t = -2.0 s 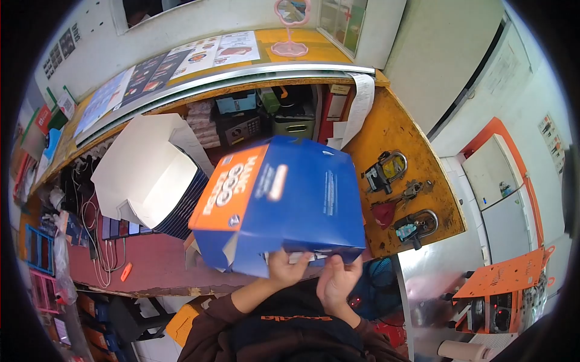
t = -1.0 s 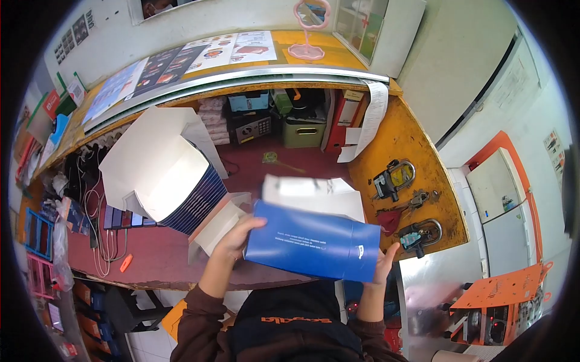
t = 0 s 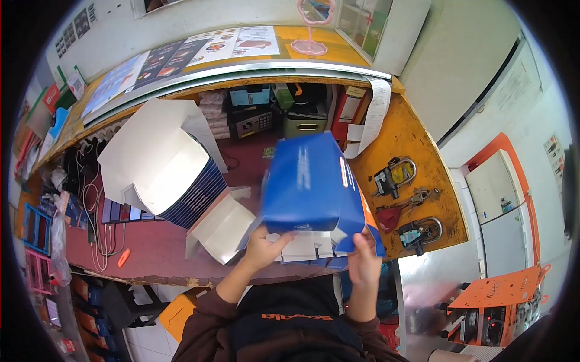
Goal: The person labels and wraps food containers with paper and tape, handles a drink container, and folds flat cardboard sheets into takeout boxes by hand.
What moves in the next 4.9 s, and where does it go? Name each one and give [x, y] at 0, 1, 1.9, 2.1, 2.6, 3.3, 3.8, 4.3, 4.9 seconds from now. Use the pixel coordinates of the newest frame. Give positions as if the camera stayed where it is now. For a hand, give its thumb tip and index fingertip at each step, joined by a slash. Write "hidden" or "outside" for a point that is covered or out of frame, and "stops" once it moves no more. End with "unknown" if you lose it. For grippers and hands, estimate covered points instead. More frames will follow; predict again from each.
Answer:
blue and orange cardboard takeout box: [313, 192] [318, 237] [206, 223] [211, 223] [220, 224] [220, 222] [221, 217] [218, 221] [218, 221]
blue and orange cardboard takeout box: [308, 246] [308, 246] [308, 246] [308, 246] [308, 246] [308, 246] [308, 246] [308, 246] [312, 197]
left hand: [290, 233]/[289, 230] [293, 265]/[285, 254] [220, 271]/[219, 267] [221, 272]/[223, 267] [223, 274]/[223, 272] [225, 265]/[209, 254] [235, 258]/[229, 255] [303, 252]/[306, 236] [296, 218]/[296, 215]
right hand: [359, 229]/[361, 224] [319, 235]/[324, 227] [221, 264]/[226, 261] [230, 265]/[232, 263] [227, 265]/[230, 263] [222, 242]/[227, 238] [248, 199]/[250, 194] [322, 235]/[312, 235] [295, 262]/[298, 250]

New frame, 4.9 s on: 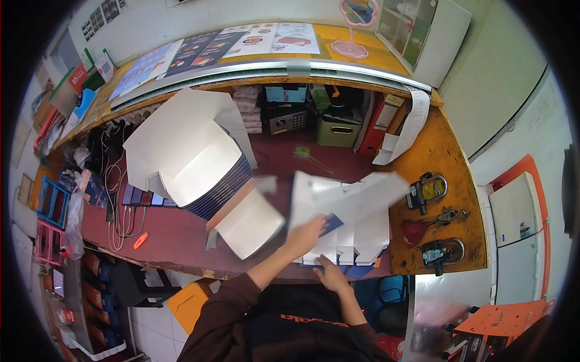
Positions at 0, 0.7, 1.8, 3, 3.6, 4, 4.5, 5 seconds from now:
blue and orange cardboard takeout box: [344, 206] [327, 218] [349, 235] [347, 211] [347, 227] [323, 228] [230, 224] [240, 221]
left hand: [323, 224]/[324, 221] [346, 253]/[342, 227] [295, 218]/[313, 208] [338, 245]/[338, 236] [333, 242]/[332, 249] [303, 248]/[298, 237] [229, 268]/[227, 263] [241, 269]/[243, 266]
right hand: [315, 266]/[320, 255] [375, 250]/[376, 246] [404, 257]/[392, 245] [361, 244]/[366, 240] [347, 241]/[360, 226] [300, 264]/[304, 247] [233, 276]/[238, 273] [251, 264]/[253, 260]

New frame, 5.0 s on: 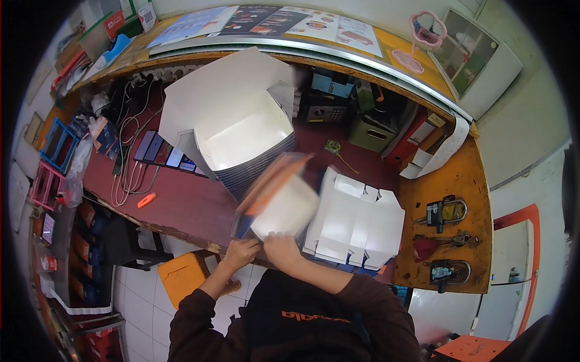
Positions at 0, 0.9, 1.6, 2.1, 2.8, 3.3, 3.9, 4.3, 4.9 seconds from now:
blue and orange cardboard takeout box: [279, 201] [273, 196] [302, 205] stops
blue and orange cardboard takeout box: [356, 222] [356, 222] [356, 222] [375, 215] [375, 202] [390, 222] [415, 236] [394, 229] [405, 230]
left hand: [256, 250]/[260, 247] [271, 246]/[265, 234] [340, 259]/[349, 243] [359, 222]/[359, 220] [369, 240]/[375, 221] [349, 196]/[388, 200] [378, 244]/[389, 238] [350, 206]/[357, 213] [354, 251]/[380, 272]
right hand: [269, 247]/[272, 243] [292, 183]/[300, 175] [357, 224]/[351, 219] [332, 261]/[333, 255] [425, 265]/[424, 262] [417, 267]/[419, 259] [368, 271]/[397, 252] [384, 267]/[393, 251] [404, 266]/[414, 253]

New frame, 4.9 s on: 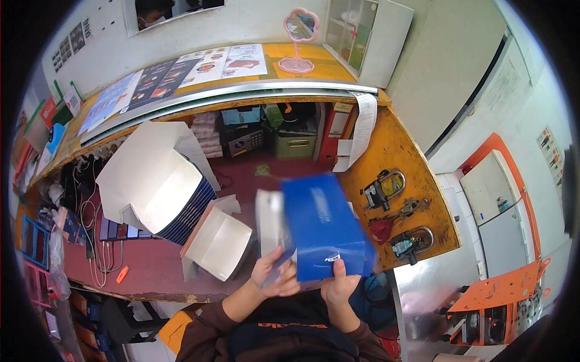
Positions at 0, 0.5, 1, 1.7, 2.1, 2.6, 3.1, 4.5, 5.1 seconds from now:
blue and orange cardboard takeout box: [324, 228] [301, 204] [306, 206] [312, 247] [227, 232] [203, 239] [208, 237] stops
left hand: [272, 266]/[306, 276] [287, 245]/[284, 231] [257, 229]/[271, 224] [287, 260]/[276, 241] [235, 285]/[229, 270] [215, 289]/[216, 285] [214, 290]/[216, 285] [232, 280]/[223, 278] [301, 272]/[302, 254]
right hand: [336, 262]/[346, 245] [366, 246]/[358, 235] [324, 239]/[330, 231] [284, 261]/[291, 245] [242, 286]/[249, 282] [218, 279]/[223, 276] [220, 284]/[225, 281] [228, 215]/[238, 215] [316, 243]/[305, 247]

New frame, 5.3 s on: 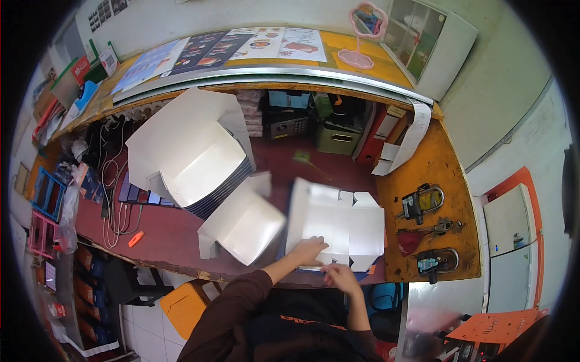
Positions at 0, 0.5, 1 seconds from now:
blue and orange cardboard takeout box: [335, 224] [340, 220] [325, 194]
left hand: [321, 261]/[327, 247] [326, 244]/[324, 242] [327, 238]/[326, 220]
right hand: [328, 265]/[323, 271] [312, 272]/[316, 265] [386, 256]/[382, 254]

